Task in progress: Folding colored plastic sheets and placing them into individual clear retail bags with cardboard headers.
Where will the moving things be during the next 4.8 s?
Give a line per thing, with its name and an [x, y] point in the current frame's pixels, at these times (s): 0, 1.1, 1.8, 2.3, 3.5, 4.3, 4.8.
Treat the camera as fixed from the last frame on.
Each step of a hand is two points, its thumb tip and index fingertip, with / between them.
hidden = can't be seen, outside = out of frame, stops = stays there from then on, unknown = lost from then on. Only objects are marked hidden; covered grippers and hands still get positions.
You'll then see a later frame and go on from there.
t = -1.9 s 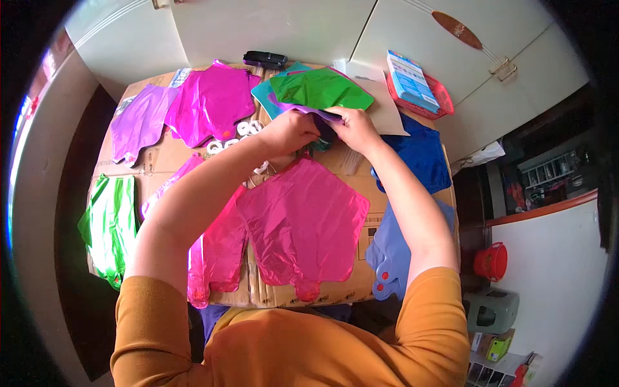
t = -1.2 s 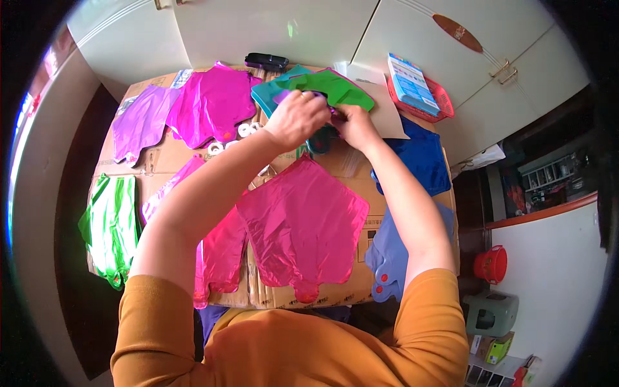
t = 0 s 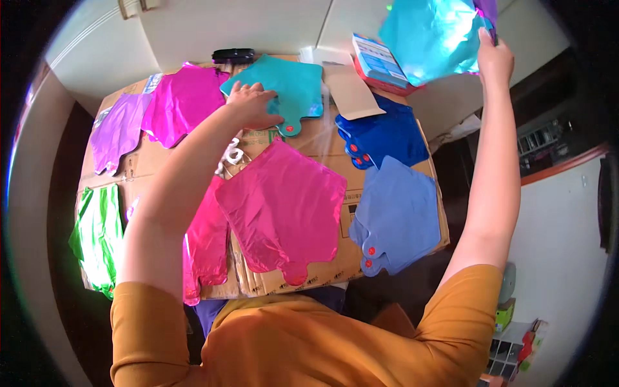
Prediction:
stack of colored foil balloon sheets: [440, 37] [398, 97] [393, 117] [396, 115] [393, 111] [418, 152] [385, 163]
left hand: [279, 119]/[275, 91] [349, 142]/[352, 140] [356, 142]/[356, 140] [368, 142]/[377, 133] [365, 159]/[367, 139] [401, 136]/[394, 139] [356, 145]/[365, 170]
right hand: [479, 31]/[488, 36] [405, 125]/[410, 124] [383, 136]/[387, 137] [381, 137]/[385, 136] [414, 116]/[418, 110] [431, 153]/[429, 150] [387, 173]/[380, 161]

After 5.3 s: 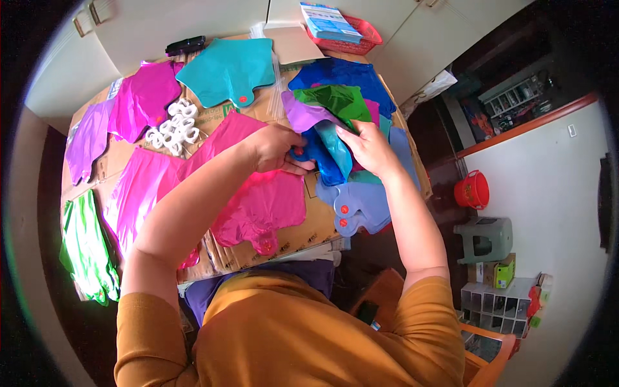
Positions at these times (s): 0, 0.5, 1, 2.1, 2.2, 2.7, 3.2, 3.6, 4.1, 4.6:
stack of colored foil balloon sheets: [336, 118] [344, 117] [347, 128] [371, 154] [372, 154] [375, 153] [374, 154] [467, 136] [412, 34] [239, 186]
left hand: [307, 136]/[309, 142] [307, 138]/[313, 141] [313, 135]/[319, 137] [337, 202]/[343, 202] [340, 199]/[345, 198] [346, 193]/[348, 189] [348, 195]/[353, 190] [348, 191]/[358, 172] [347, 211]/[351, 192] [261, 289]/[266, 286]
right hand: [336, 130]/[335, 125] [337, 139]/[339, 123] [324, 156]/[326, 144] [369, 186]/[373, 185] [369, 185]/[374, 186] [371, 185]/[373, 181] [375, 188]/[379, 178] [497, 149]/[499, 150] [430, 97]/[424, 75] [278, 222]/[268, 210]

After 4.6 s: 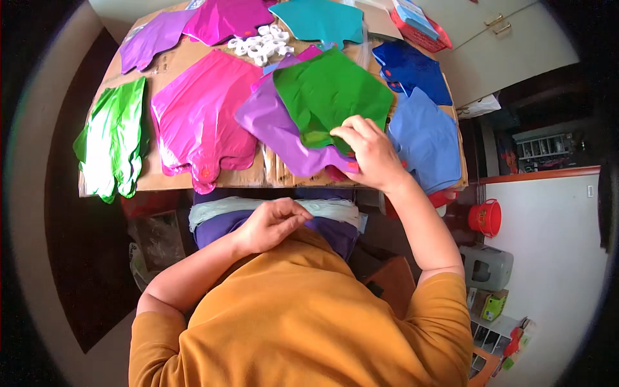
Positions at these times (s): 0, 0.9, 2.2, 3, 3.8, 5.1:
stack of colored foil balloon sheets: [319, 106] [312, 131] [323, 153] [323, 144] [321, 149] [326, 148]
left hand: [303, 218]/[307, 218] [293, 179]/[332, 177] [330, 218]/[332, 226] [333, 197]/[336, 198] [325, 213]/[332, 210] [317, 196]/[309, 219]
right hand: [344, 152]/[341, 136] [317, 209]/[319, 180] [329, 81]/[335, 85] [312, 72]/[322, 72] [336, 89]/[329, 81] [358, 92]/[358, 123]

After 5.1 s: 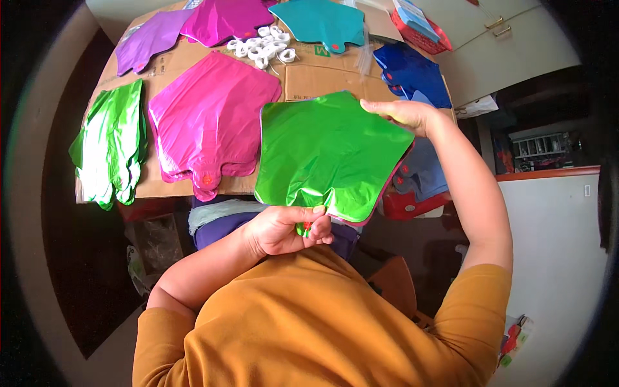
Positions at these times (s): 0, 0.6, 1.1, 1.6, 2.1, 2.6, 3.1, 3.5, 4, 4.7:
left hand: [321, 204]/[313, 227] [323, 210]/[329, 214] [333, 204]/[336, 209] [329, 203]/[333, 207] [320, 209]/[335, 218] [327, 204]/[335, 210] [333, 205]/[334, 212] [331, 203]/[328, 213] [344, 207]/[342, 217] [345, 206]/[345, 215]
right hand: [362, 97]/[360, 127] [341, 105]/[343, 105] [332, 77]/[336, 81] [336, 89]/[332, 85] [336, 83]/[330, 81] [332, 86]/[326, 83] [319, 79]/[334, 84] [339, 87]/[332, 80] [348, 88]/[340, 84] [335, 80]/[340, 82]

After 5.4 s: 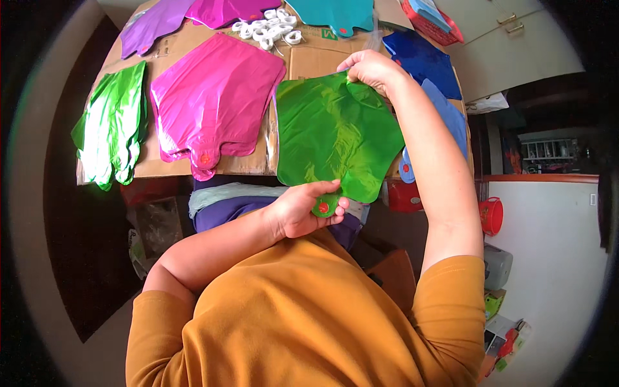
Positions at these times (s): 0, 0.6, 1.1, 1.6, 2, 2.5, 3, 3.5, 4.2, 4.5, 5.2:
stack of colored foil balloon sheets: [336, 134] [334, 129] [336, 120] [340, 136] [347, 122] [343, 132] [344, 131] [343, 131] [342, 127] [346, 128] [349, 131]
left hand: [337, 181]/[342, 187] [336, 181]/[334, 193] [347, 185]/[344, 198] [342, 179]/[338, 189] [340, 180]/[336, 187] [334, 180]/[330, 188] [333, 180]/[328, 188] [333, 185]/[340, 186] [307, 154]/[322, 100] [309, 180]/[329, 101] [309, 177]/[333, 109]
right hand: [349, 79]/[339, 70] [339, 58]/[335, 51] [303, 157]/[286, 154] [314, 135]/[297, 131] [312, 162]/[304, 159] [332, 132]/[331, 125] [332, 127]/[326, 120] [333, 132]/[327, 125] [354, 153]/[333, 131] [369, 203]/[386, 209] [350, 188]/[339, 192]

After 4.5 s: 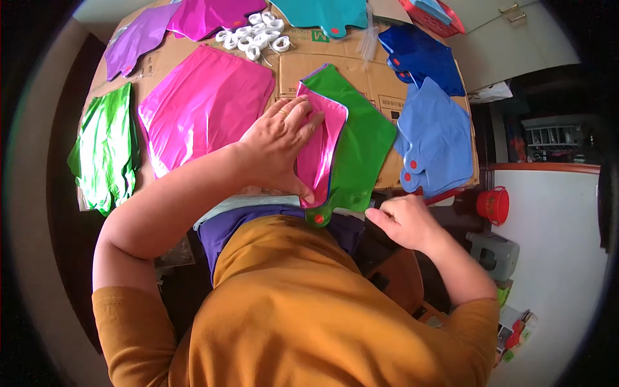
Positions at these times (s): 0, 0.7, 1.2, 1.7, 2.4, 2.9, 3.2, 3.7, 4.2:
left hand: [307, 196]/[324, 112] [307, 192]/[329, 121] [313, 164]/[326, 114] [311, 161]/[325, 115] [308, 186]/[325, 115] [316, 177]/[325, 104] [320, 173]/[326, 106] [319, 168]/[327, 105] [316, 176]/[331, 108]
right hand: [370, 216]/[387, 219] [349, 202]/[338, 205] [372, 180]/[358, 173] [306, 203]/[304, 209] [376, 171]/[366, 170] [372, 89]/[371, 87] [371, 90]/[373, 92] [371, 93]/[370, 86] [372, 150]/[373, 144]

